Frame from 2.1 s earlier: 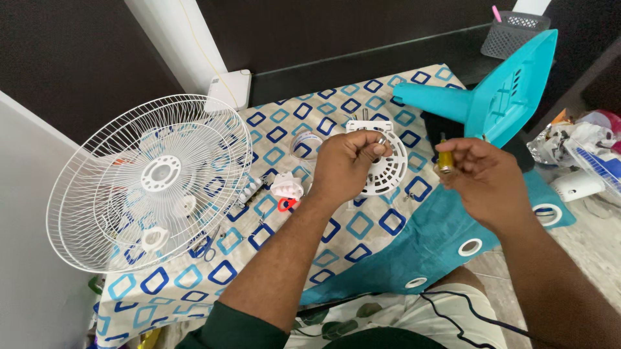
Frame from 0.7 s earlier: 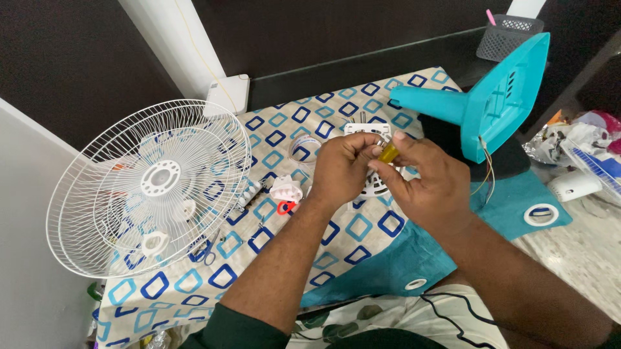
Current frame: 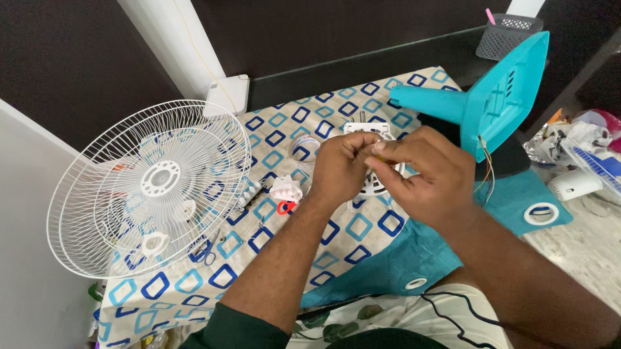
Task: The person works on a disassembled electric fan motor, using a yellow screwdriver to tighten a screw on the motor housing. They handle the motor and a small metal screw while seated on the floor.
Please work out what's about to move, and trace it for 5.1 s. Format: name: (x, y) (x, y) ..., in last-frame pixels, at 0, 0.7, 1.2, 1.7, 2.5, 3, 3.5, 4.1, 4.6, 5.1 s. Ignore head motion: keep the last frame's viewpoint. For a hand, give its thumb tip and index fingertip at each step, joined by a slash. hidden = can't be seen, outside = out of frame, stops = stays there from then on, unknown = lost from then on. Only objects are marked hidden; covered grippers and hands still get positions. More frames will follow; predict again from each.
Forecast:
yellow screwdriver: (382, 150) (374, 146) (382, 138) (383, 141) (373, 141) (370, 141) (366, 153) (363, 153) (371, 153) (447, 127)
white fan motor housing: (371, 164) (371, 184) (374, 190) (371, 189) (366, 188) (367, 188) (366, 191) (364, 195) (365, 196) (360, 191)
small metal screw: hidden hidden (381, 182) (371, 181) (369, 180) (370, 182) (369, 188) (369, 190) (367, 191) hidden
left hand: (378, 145)/(386, 145) (370, 143)/(380, 143) (376, 141)/(383, 141) (370, 142)/(373, 143) (364, 143)/(368, 142) (364, 143)/(369, 144) (361, 148)/(367, 149) (361, 150)/(369, 147) (363, 144)/(370, 142) (360, 146)/(368, 152)
right hand: (363, 165)/(378, 146) (373, 146)/(366, 124) (386, 131)/(373, 104) (371, 134)/(374, 108) (369, 126)/(371, 100) (373, 128)/(366, 110) (362, 141)/(363, 123) (354, 155)/(361, 135) (364, 157)/(370, 132) (438, 108)/(456, 88)

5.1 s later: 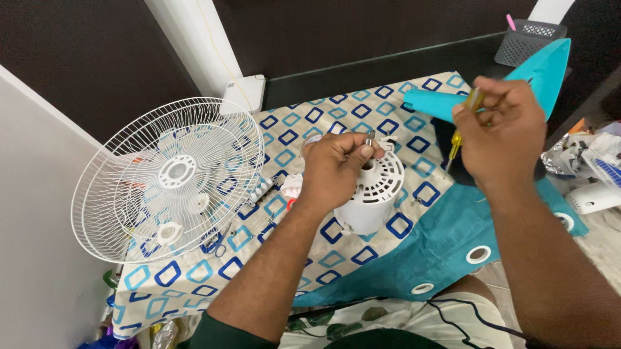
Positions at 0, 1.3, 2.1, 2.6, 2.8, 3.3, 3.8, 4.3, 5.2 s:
yellow screwdriver: (461, 130) hidden (416, 179) stops
small metal screw: hidden hidden (420, 198) (418, 197) (417, 197) (421, 198) (400, 163) (371, 185) (372, 185)
left hand: (372, 146)/(380, 152) (369, 158)/(379, 152) (367, 149)/(369, 151) (370, 152)/(373, 153) stops
right hand: (452, 110)/(472, 91) (361, 172)/(362, 160) (410, 127)/(405, 127) (423, 203)/(420, 197) (419, 205)/(420, 197) (424, 203)/(425, 198) (408, 171)/(406, 162) (377, 197)/(372, 187) (378, 195)/(375, 188)

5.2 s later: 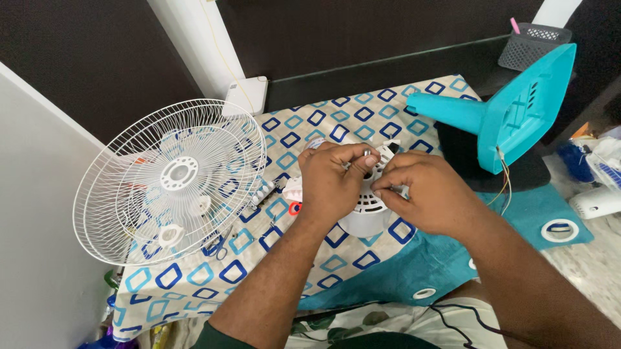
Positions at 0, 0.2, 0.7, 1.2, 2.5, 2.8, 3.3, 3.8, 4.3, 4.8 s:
yellow screwdriver: (418, 183) (418, 183) (418, 183) (422, 182) (399, 135) (396, 138) (386, 148) (379, 156) (382, 159) (382, 162)
small metal screw: (374, 190) (374, 191) (369, 192) (372, 193) hidden (370, 210) (372, 211) hidden hidden hidden
right hand: (380, 199)/(377, 192) (384, 198)/(378, 189) (435, 156)/(433, 142) (435, 192)/(432, 185) (383, 160)/(412, 90) (380, 165)/(404, 97) (384, 158)/(392, 111) (386, 149)/(401, 114) (381, 156)/(384, 128) (373, 158)/(381, 133)

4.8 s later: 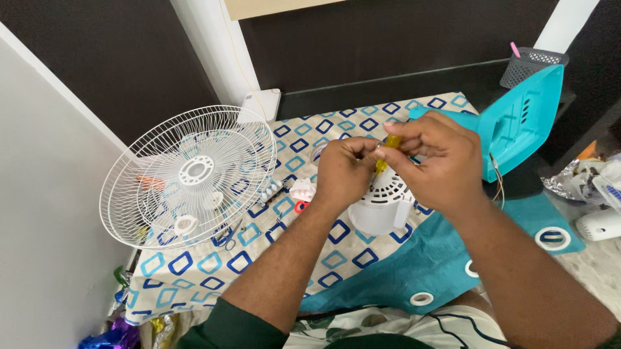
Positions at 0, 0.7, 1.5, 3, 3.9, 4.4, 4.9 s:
yellow screwdriver: (386, 154) (382, 158) (380, 153) (377, 160) (385, 155) (455, 168) (430, 202)
left hand: (380, 152)/(385, 151) (378, 149)/(382, 150) (376, 145)/(379, 146) (375, 147)/(379, 152) (380, 147)/(383, 148) (379, 150)/(382, 150) (378, 157)/(386, 167)
right hand: (379, 151)/(387, 128) (372, 150)/(377, 133) (378, 146)/(383, 129) (381, 155)/(378, 137) (377, 154)/(387, 130) (440, 169)/(439, 167) (418, 211)/(423, 204)

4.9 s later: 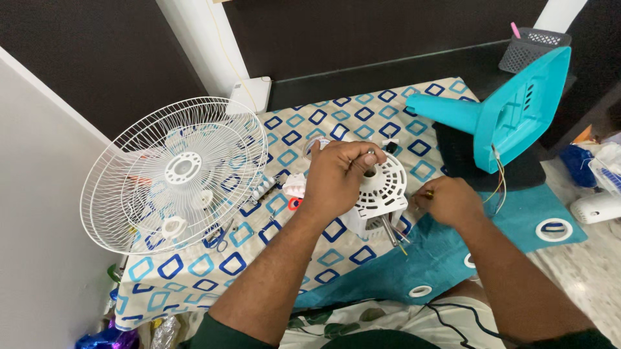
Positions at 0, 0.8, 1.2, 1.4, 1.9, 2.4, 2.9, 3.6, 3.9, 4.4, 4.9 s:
yellow screwdriver: (428, 193) (461, 163) (420, 183) (396, 194) (400, 193) (392, 192) (394, 197) (401, 188) (416, 187) (415, 201) (416, 204)
small metal screw: (414, 201) hidden hidden hidden hidden hidden hidden hidden (385, 191) hidden hidden
left hand: (374, 153)/(382, 163) (375, 159)/(382, 161) (375, 157)/(381, 159) (374, 155)/(378, 156) (376, 158)/(378, 157) (377, 157)/(380, 155) (377, 156)/(379, 154) (376, 159)/(379, 155) (377, 165)/(379, 160) (387, 173)/(389, 170) (383, 176)/(388, 162)
right hand: (416, 202)/(421, 195) (435, 152)/(436, 151) (380, 202)/(380, 196) (379, 194)/(381, 189) (380, 196)/(377, 190) (383, 190)/(380, 185) (381, 200)/(381, 189) (391, 193)/(384, 187) (393, 193)/(390, 184) (391, 206)/(387, 201) (393, 206)/(392, 198)

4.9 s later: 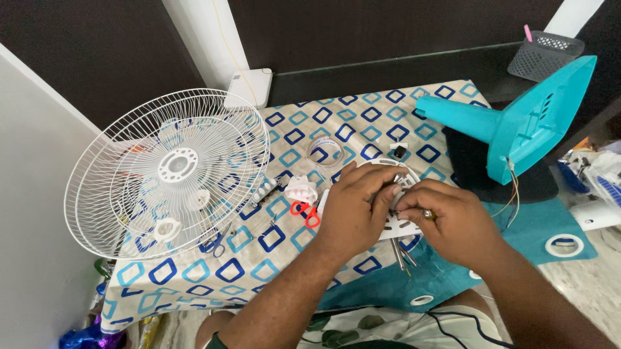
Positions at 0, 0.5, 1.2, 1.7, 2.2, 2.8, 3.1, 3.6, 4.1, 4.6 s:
yellow screwdriver: (428, 214) (424, 224) (424, 213) (423, 208) (421, 199) (425, 192) (429, 188) (431, 183) (442, 159) (425, 153)
left hand: (397, 186)/(403, 171) (395, 189)/(406, 171) (380, 209)/(351, 150) (385, 212)/(356, 152) (385, 212)/(356, 153) (381, 210)/(354, 152) (381, 206)/(353, 147) (395, 170)/(400, 147) (393, 164)/(400, 171) (394, 158)/(400, 166)
right hand: (404, 215)/(403, 207) (409, 220)/(399, 212) (402, 212)/(393, 204) (398, 212)/(402, 205) (391, 207)/(407, 211) (391, 208)/(408, 199) (394, 197)/(410, 193) (429, 159)/(416, 149) (460, 134)/(452, 123) (431, 137)/(436, 108)

